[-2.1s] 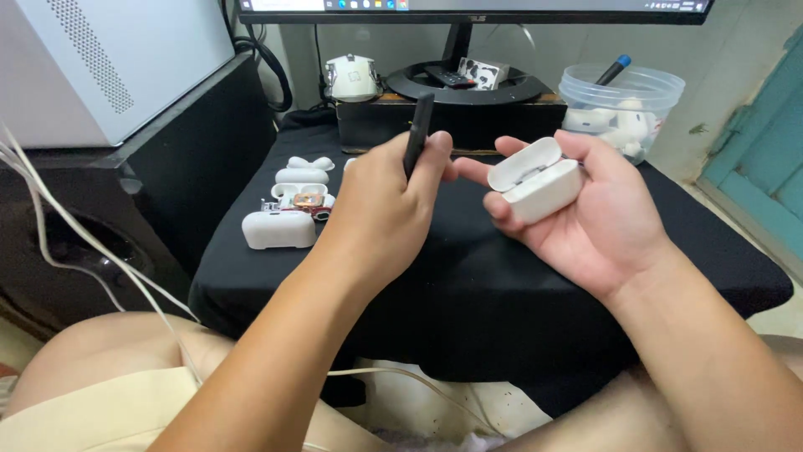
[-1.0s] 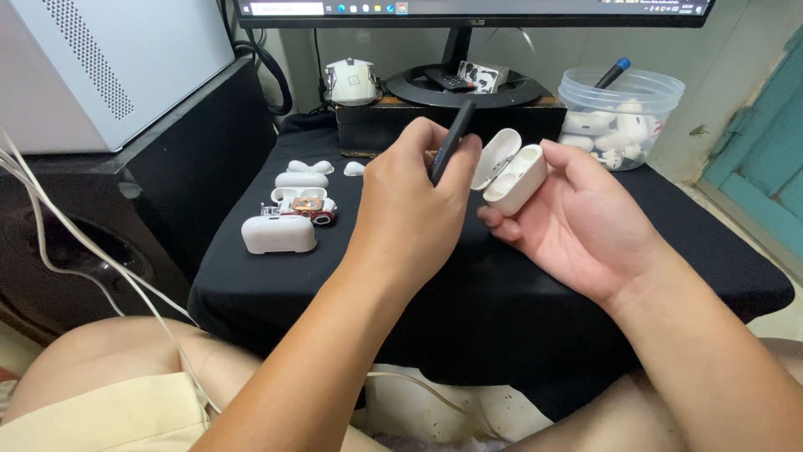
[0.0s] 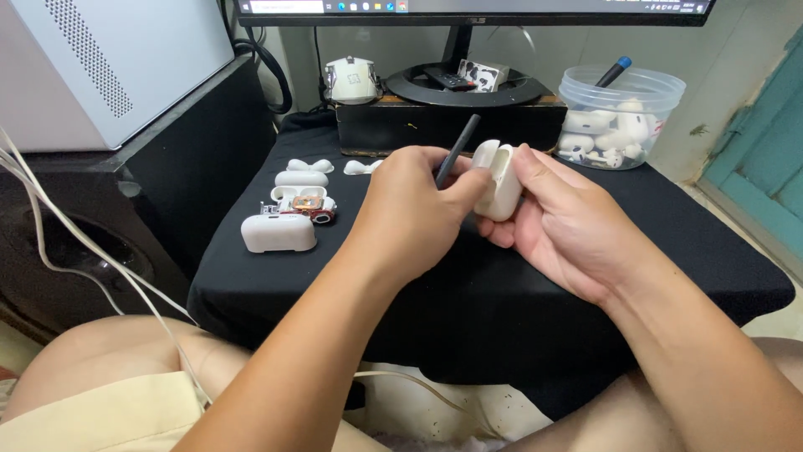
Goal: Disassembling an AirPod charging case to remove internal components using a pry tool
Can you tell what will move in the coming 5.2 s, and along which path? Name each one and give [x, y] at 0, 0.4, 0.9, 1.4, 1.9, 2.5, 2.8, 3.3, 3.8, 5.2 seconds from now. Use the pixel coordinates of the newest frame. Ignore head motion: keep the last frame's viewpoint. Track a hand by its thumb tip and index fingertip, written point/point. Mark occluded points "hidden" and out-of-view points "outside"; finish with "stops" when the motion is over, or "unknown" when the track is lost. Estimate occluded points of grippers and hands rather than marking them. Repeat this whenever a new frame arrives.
black iFixit pry tool: [453, 157] [439, 158] [427, 184] [375, 152] [371, 150] [372, 150] [301, 51] [411, 106] [450, 106] [460, 136]
white charging case outer shell: [504, 188] [502, 179] [511, 175] [506, 179] [524, 182] [523, 182] [522, 182] [512, 188] [510, 188] [533, 192]
white charging case lid: [484, 163] [475, 165] [428, 210] [374, 181] [373, 180] [375, 181] [363, 177] stops
white inner case assembly with green circuit board: [498, 172] [491, 171] [501, 166] [497, 170] [518, 173] [518, 176] [517, 176] [507, 182] [505, 185] [530, 189]
left hand: [477, 182]/[480, 201] [476, 171]/[479, 202] [425, 213]/[404, 208] [382, 177]/[356, 160] [383, 181]/[359, 153] [384, 175]/[365, 162] [344, 57]/[366, 110] [455, 115]/[448, 106] [497, 115]/[489, 105] [498, 125]/[486, 124]
right hand: [514, 147]/[481, 157] [496, 170]/[477, 169] [519, 153]/[497, 159] [517, 158]/[496, 161] [544, 143]/[510, 167] [542, 141]/[516, 166] [542, 143]/[512, 168] [530, 141]/[494, 167] [526, 136]/[484, 163] [536, 136]/[509, 180]

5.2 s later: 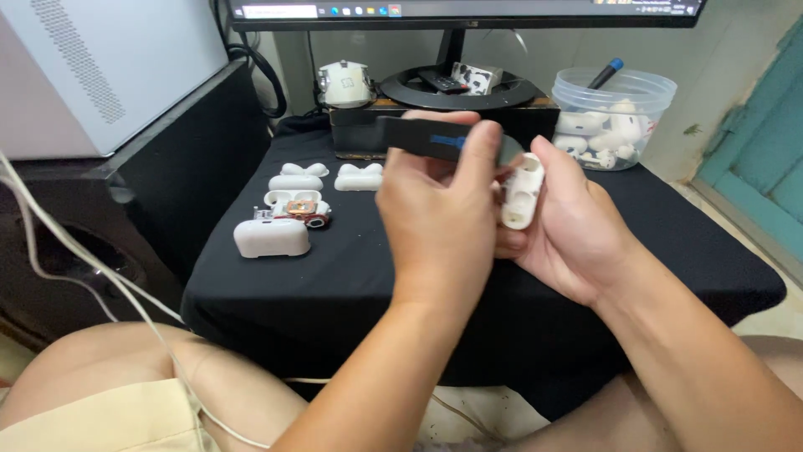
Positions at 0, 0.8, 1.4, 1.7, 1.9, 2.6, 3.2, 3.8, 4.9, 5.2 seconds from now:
black iFixit pry tool: [449, 139] [440, 143] [440, 139] [437, 135] [438, 134] [439, 129] [437, 104] [480, 114] [411, 135] [422, 154]
white charging case outer shell: [524, 193] [512, 190] [525, 191] [523, 191] [526, 192] [518, 192] [509, 185] [502, 184] [502, 180] [510, 168]
white inner case assembly with green circuit board: [522, 191] [509, 187] [523, 188] [521, 188] [523, 190] [516, 190] [504, 182] [490, 162] [450, 166] [437, 196]
small silver metal hinge: hidden [492, 181] [507, 183] [506, 183] [508, 183] [500, 185] [490, 176] hidden hidden hidden
left hand: [486, 128]/[475, 127] [487, 132]/[473, 129] [477, 124]/[468, 127] [475, 121]/[465, 123] [473, 121]/[465, 124] [470, 118]/[472, 122] [444, 128]/[467, 122] [501, 145]/[478, 150] [438, 135]/[437, 157] [441, 169]/[428, 188]
right hand: [527, 138]/[500, 182] [520, 138]/[476, 167] [524, 142]/[490, 184] [523, 146]/[491, 187] [522, 147]/[491, 186] [518, 137]/[493, 186] [518, 144]/[479, 172] [510, 140]/[475, 166] [521, 143]/[496, 160] [524, 147]/[498, 158]

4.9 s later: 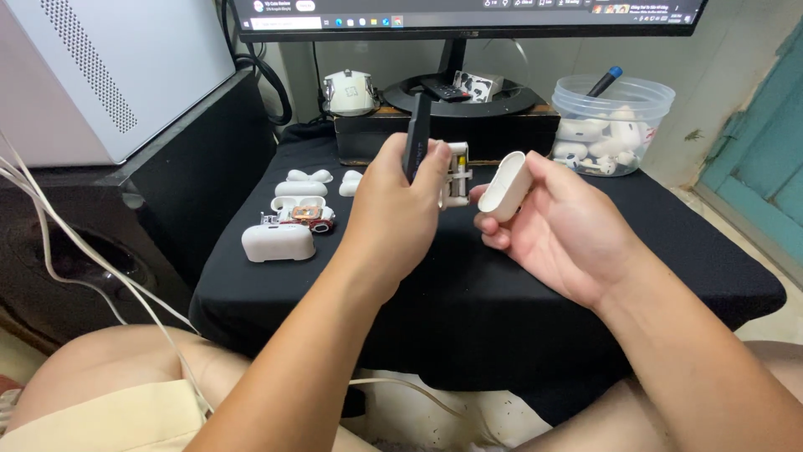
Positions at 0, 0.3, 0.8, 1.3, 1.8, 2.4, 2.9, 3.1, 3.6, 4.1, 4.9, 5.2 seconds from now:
black iFixit pry tool: [417, 144] [427, 162] [459, 188] [402, 147] [361, 184] [346, 138] [359, 190] [380, 155] [458, 148] [431, 117] [376, 183] [371, 173]
white charging case outer shell: [506, 187] [513, 175] [515, 162] [454, 191] [362, 237] [359, 235] [357, 231] stops
white inner case assembly with green circuit board: [454, 175] [442, 203] [463, 234] [463, 234] [463, 234] [455, 225] [512, 178] [505, 177] [496, 181] [502, 180] [501, 184] [489, 184]
small silver metal hinge: hidden hidden hidden hidden hidden hidden [504, 170] [496, 171] [483, 169] [456, 154] hidden hidden
left hand: [443, 144]/[441, 165] [445, 177]/[433, 195] [467, 202]/[460, 209] [452, 163]/[449, 188] [376, 239]/[349, 222] [374, 197]/[364, 181] [368, 231]/[352, 228] [409, 205]/[393, 193] [483, 177]/[476, 190] [456, 157]/[452, 163] [369, 209]/[358, 212] [373, 199]/[365, 203]
right hand: [524, 152]/[500, 168] [527, 156]/[501, 166] [539, 143]/[536, 144] [476, 202]/[483, 162] [474, 215]/[455, 190] [454, 244]/[452, 204] [522, 161]/[494, 166] [522, 162]/[493, 162] [508, 176]/[482, 150] [509, 175]/[491, 151] [506, 187]/[483, 158] [499, 185]/[484, 158]

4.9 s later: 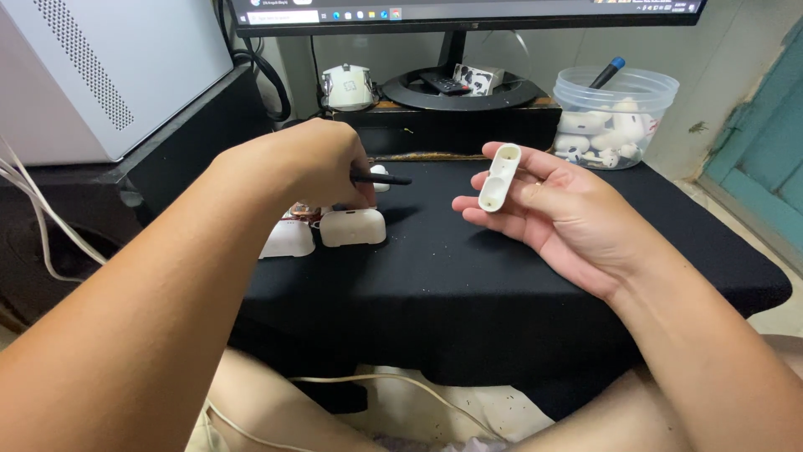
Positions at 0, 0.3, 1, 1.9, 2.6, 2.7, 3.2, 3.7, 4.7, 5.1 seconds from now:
black iFixit pry tool: [374, 178] [369, 168] [442, 145] [457, 163] [440, 167] [428, 164] [407, 161] [440, 156] hidden hidden
white inner case assembly with green circuit board: [501, 177] [488, 178] [486, 165] [479, 183] [473, 191] [475, 191] [485, 174] [504, 170] [505, 172] [505, 156]
left hand: [367, 204]/[356, 207] [371, 194]/[364, 199] [475, 187]/[474, 168] [477, 188]/[463, 191] [479, 173]/[479, 197] [467, 171]/[470, 195] [463, 181]/[461, 174] [480, 176]/[477, 180] [481, 179]/[482, 186] [486, 178]/[485, 186]
right hand: [505, 180]/[482, 152] [499, 179]/[483, 151] [487, 189]/[490, 166] [483, 186]/[470, 184] [487, 191]/[471, 160] [489, 191]/[478, 163] [498, 178]/[491, 153] [508, 163]/[487, 161] [508, 173]/[486, 143] [502, 169]/[496, 160]

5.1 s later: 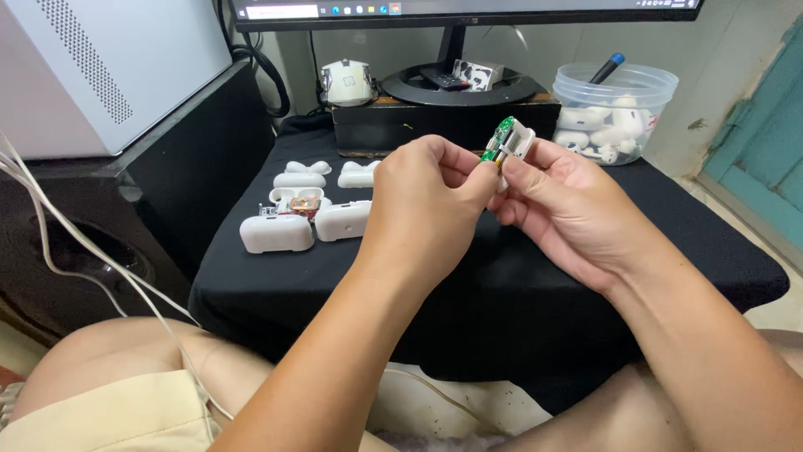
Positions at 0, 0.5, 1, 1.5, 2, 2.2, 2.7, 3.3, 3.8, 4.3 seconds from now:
white inner case assembly with green circuit board: [507, 151] [505, 151] [502, 151] [507, 150] [506, 152] [506, 151] [498, 156] [364, 168] [364, 185] [368, 187]
left hand: [487, 172]/[487, 181] [490, 173]/[484, 181] [489, 176]/[481, 187] [486, 167]/[487, 173] [475, 165]/[483, 172] [457, 173]/[470, 179] [455, 169]/[467, 166] [361, 161]/[357, 163] [342, 173]/[361, 179] [365, 211]/[380, 182]
right hand: [503, 164]/[497, 155] [502, 166]/[490, 150] [499, 168]/[483, 153] [506, 162]/[489, 137] [508, 164]/[491, 133] [512, 162]/[497, 131] [503, 169]/[504, 144] [506, 164]/[504, 131] [506, 169]/[498, 140] [522, 165]/[514, 143]

